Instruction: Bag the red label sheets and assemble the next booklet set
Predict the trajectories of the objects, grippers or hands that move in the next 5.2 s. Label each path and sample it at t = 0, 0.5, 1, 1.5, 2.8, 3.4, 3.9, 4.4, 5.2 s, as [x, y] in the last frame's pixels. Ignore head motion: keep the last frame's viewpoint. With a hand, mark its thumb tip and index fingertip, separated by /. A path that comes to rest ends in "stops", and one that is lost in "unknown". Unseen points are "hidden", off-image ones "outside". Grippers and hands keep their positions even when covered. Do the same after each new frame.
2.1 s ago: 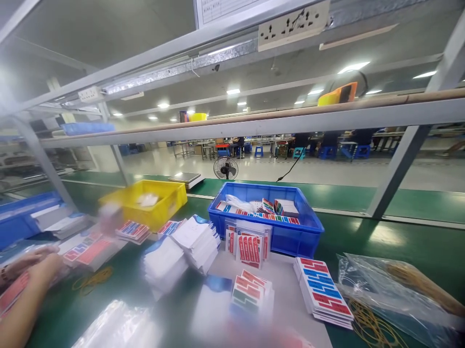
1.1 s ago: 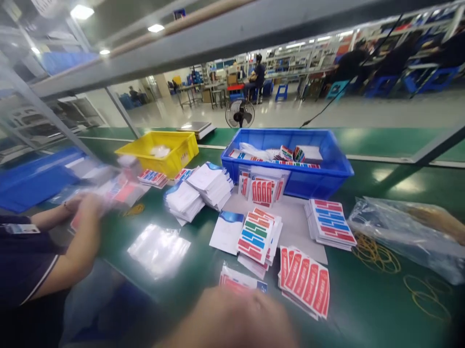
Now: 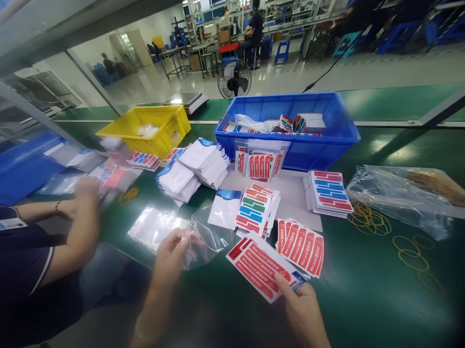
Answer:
red label sheets and booklet set: [263, 268] [267, 253] [267, 274] [266, 280] [259, 293] [257, 293] [256, 292] [249, 276] [243, 275]
clear zip bag: [200, 243] [223, 257] [216, 254] [212, 253] [213, 254] [213, 250] [215, 248] [211, 242] [204, 247]
left hand: [189, 237]/[188, 244] [212, 250]/[208, 261] unknown
right hand: [274, 273]/[268, 264] [278, 255]/[275, 240] [272, 287]/[266, 271] [273, 289]/[265, 286] [269, 299]/[256, 302] [263, 300]/[255, 306] [263, 296]/[253, 298] [255, 280]/[250, 295] [250, 271]/[242, 280]

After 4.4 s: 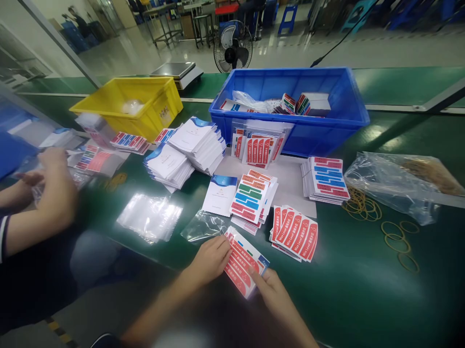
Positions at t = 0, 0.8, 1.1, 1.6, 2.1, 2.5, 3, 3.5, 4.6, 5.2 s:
red label sheets and booklet set: [243, 262] [236, 262] [236, 260] [229, 257] [219, 253] [209, 250] [238, 251] [245, 247] [240, 243] [243, 158]
clear zip bag: [206, 229] [197, 235] [199, 232] [196, 232] [205, 242] [210, 250] [238, 250] [245, 244] [240, 240] [243, 156]
left hand: [229, 250]/[229, 253] [221, 249]/[222, 253] [221, 250]/[222, 253] [215, 248]/[215, 253] [219, 252]/[219, 259] [233, 268]/[234, 269] [239, 221]/[237, 225] [241, 231]/[237, 237] [217, 205]/[225, 213] [204, 191]/[211, 199]
right hand: [249, 267]/[244, 279] [245, 259]/[236, 265] [244, 258]/[239, 268] [240, 256]/[230, 257] [235, 257]/[229, 251] [232, 259]/[234, 256] [265, 230]/[258, 232] [259, 235]/[258, 240] [253, 240]/[251, 249] [255, 168]/[249, 141]

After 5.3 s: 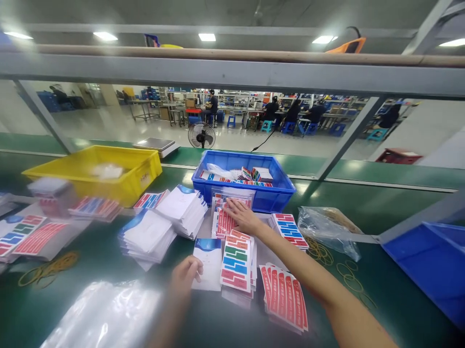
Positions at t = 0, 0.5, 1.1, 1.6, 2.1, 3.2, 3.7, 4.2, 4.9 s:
red label sheets and booklet set: [227, 221] [222, 222] [221, 223] [220, 221] [221, 217] [233, 207] stops
clear zip bag: [227, 219] [222, 220] [221, 222] [220, 219] [220, 215] [234, 204] stops
white and blue booklet: [207, 264] [207, 264] [207, 264] [207, 264] [207, 264] [202, 265] [194, 271] stops
left hand: [196, 260]/[202, 270] [198, 261]/[200, 272] [204, 264]/[205, 274] [208, 264]/[207, 276] [210, 267]/[209, 277] [180, 250]/[183, 255] [186, 253]/[196, 255] [194, 258]/[195, 255] [195, 258]/[195, 256]
right hand: [233, 227]/[223, 207] [238, 213]/[226, 205] [225, 234]/[215, 214] [221, 234]/[207, 219] [216, 232]/[210, 218] [196, 294]/[193, 274] [203, 302]/[198, 278] [237, 259]/[235, 243] [236, 267]/[235, 241]

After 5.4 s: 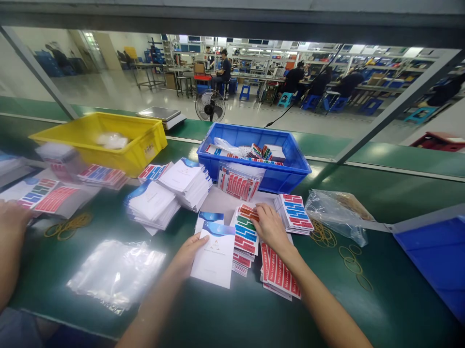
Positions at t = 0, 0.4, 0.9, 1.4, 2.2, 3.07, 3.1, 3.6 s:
white and blue booklet: [214, 254] [221, 264] [230, 278] [231, 277] [241, 286] [236, 301] [237, 303] [233, 294]
multicolour label sheet: [247, 230] [251, 253] [225, 270] [226, 268] [238, 281] [236, 300] [237, 302] [233, 293]
red label sheet: [281, 270] [281, 270] [281, 270] [279, 268] [256, 266] [235, 298] [236, 301] [233, 292]
left hand: [212, 237]/[215, 236] [212, 234]/[226, 240] [227, 258]/[229, 251] [228, 258]/[229, 251] [231, 258]/[239, 259] [223, 303]/[230, 301] [223, 305]/[227, 300] [140, 298]/[140, 299]
right hand: [254, 218]/[253, 213] [265, 225]/[266, 227] [262, 255]/[266, 238] [281, 292]/[284, 277] [269, 294]/[267, 273] [230, 304]/[224, 292] [231, 304]/[225, 296] [234, 301]/[225, 293]

